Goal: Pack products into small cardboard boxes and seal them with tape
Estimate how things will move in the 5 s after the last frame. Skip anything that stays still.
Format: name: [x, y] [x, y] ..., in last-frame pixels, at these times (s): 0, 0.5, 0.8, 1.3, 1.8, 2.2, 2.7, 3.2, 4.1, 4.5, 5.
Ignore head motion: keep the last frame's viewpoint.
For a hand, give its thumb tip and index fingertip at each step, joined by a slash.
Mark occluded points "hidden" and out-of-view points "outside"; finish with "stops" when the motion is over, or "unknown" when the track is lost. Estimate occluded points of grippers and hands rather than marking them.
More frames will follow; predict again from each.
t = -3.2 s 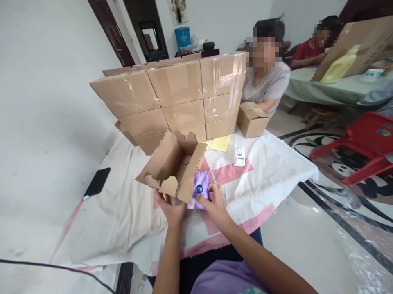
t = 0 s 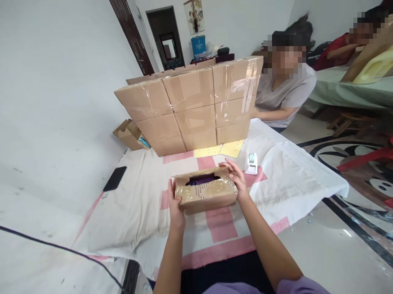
small cardboard box: [204, 190] [206, 189] [207, 189] [206, 187] [195, 175] stops
left hand: [179, 194]/[170, 180] [178, 194]/[184, 188] [185, 194]/[186, 186] [220, 196]/[221, 177] [251, 187]/[252, 170] [256, 173]/[250, 152] [255, 171]/[247, 154] [250, 170]/[249, 160] [251, 172]/[251, 160] stops
right hand: [229, 172]/[225, 160] [228, 173]/[224, 176] [234, 174]/[226, 173] [276, 162]/[272, 161] [266, 144]/[257, 146] [273, 141]/[262, 144] [262, 149]/[259, 151] [269, 159]/[269, 162] [254, 165]/[256, 168] [253, 168]/[254, 173] [253, 170]/[253, 176]

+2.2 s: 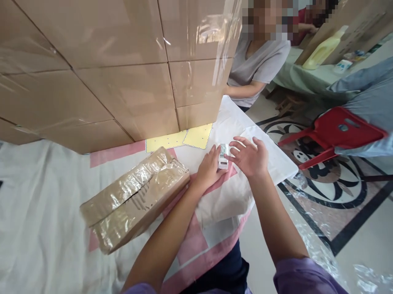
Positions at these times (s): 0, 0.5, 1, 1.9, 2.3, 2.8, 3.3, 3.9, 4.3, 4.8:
left hand: [227, 169]/[221, 144] [225, 167]/[217, 146] [220, 166]/[219, 154] [222, 168]/[222, 153] [219, 167]/[220, 151] stops
right hand: [252, 134]/[237, 138] [239, 146]/[235, 149] [244, 155]/[242, 157] [226, 162]/[229, 167] [224, 165]/[225, 170] [224, 169]/[223, 174] [224, 169]/[225, 175] [225, 172]/[225, 176] [226, 169]/[226, 176] [227, 168]/[226, 176]

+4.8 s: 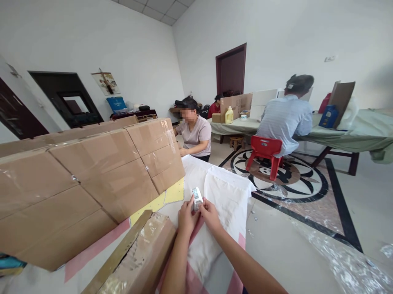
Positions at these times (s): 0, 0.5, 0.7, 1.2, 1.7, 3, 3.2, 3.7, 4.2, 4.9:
left hand: [197, 210]/[194, 195] [198, 210]/[194, 195] [198, 209]/[194, 195] [178, 202]/[179, 194] [168, 204]/[178, 193] [195, 206]/[200, 201] [196, 207]/[200, 201] [196, 207]/[201, 202] [196, 208]/[199, 199] [196, 209]/[203, 201]

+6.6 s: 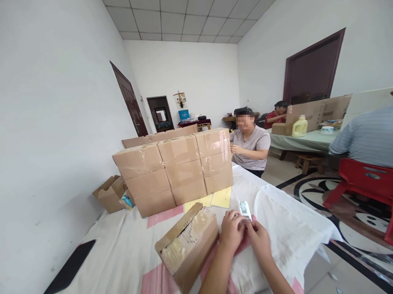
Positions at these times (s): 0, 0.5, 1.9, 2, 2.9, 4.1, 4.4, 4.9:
strip of clear tape: hidden hidden [244, 224] [244, 225] [245, 228] [185, 222] stops
left hand: [242, 224]/[249, 220] [241, 223]/[244, 213] [242, 223]/[243, 218] [242, 224]/[243, 218] [242, 223]/[245, 226] [180, 227]/[180, 228] [188, 229]/[186, 232] [188, 231]/[185, 233]
right hand: [246, 219]/[248, 231] [247, 219]/[250, 231] [243, 223]/[248, 231] [243, 223]/[248, 231] [244, 226]/[248, 235] [203, 220]/[199, 217] stops

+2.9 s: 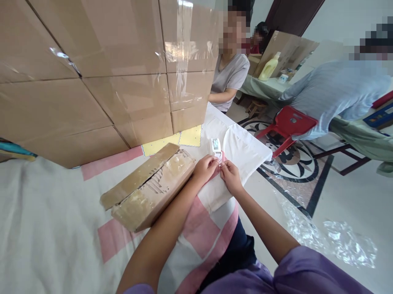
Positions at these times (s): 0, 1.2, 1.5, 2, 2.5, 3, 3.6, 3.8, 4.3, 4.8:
small cardboard box: [150, 188] [158, 186] [156, 185] [154, 186] [156, 186] [154, 187] stops
strip of clear tape: [220, 164] [157, 175] [160, 174] [158, 173] [156, 172] [153, 173] [153, 176] [156, 176] [153, 172] [153, 168]
left hand: [217, 160]/[219, 162] [149, 184]/[147, 184] [162, 182]/[157, 184] [161, 182]/[155, 183] [154, 182]/[152, 182] [148, 179]/[144, 184] [148, 178]/[138, 184] [158, 185]/[148, 190] [154, 183]/[142, 178] [151, 176]/[138, 167]
right hand: [221, 163]/[221, 169] [182, 166]/[175, 163] [181, 165]/[176, 163] [181, 166]/[178, 164] stops

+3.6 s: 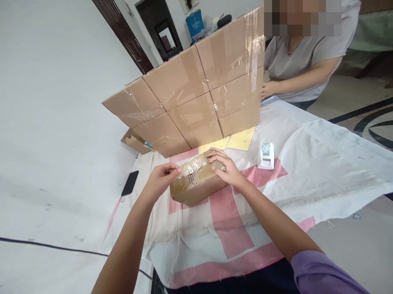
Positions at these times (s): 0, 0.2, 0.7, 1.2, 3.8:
strip of clear tape: [188, 169] [192, 170] [194, 167] [196, 165] hidden
left hand: [183, 169]/[180, 172] [190, 176]/[187, 178] [192, 175]/[187, 170] [192, 170]/[188, 162] unknown
right hand: [212, 167]/[210, 165] [212, 166]/[210, 165] [212, 167]/[209, 165] [213, 167]/[210, 165] [200, 173]/[205, 168]

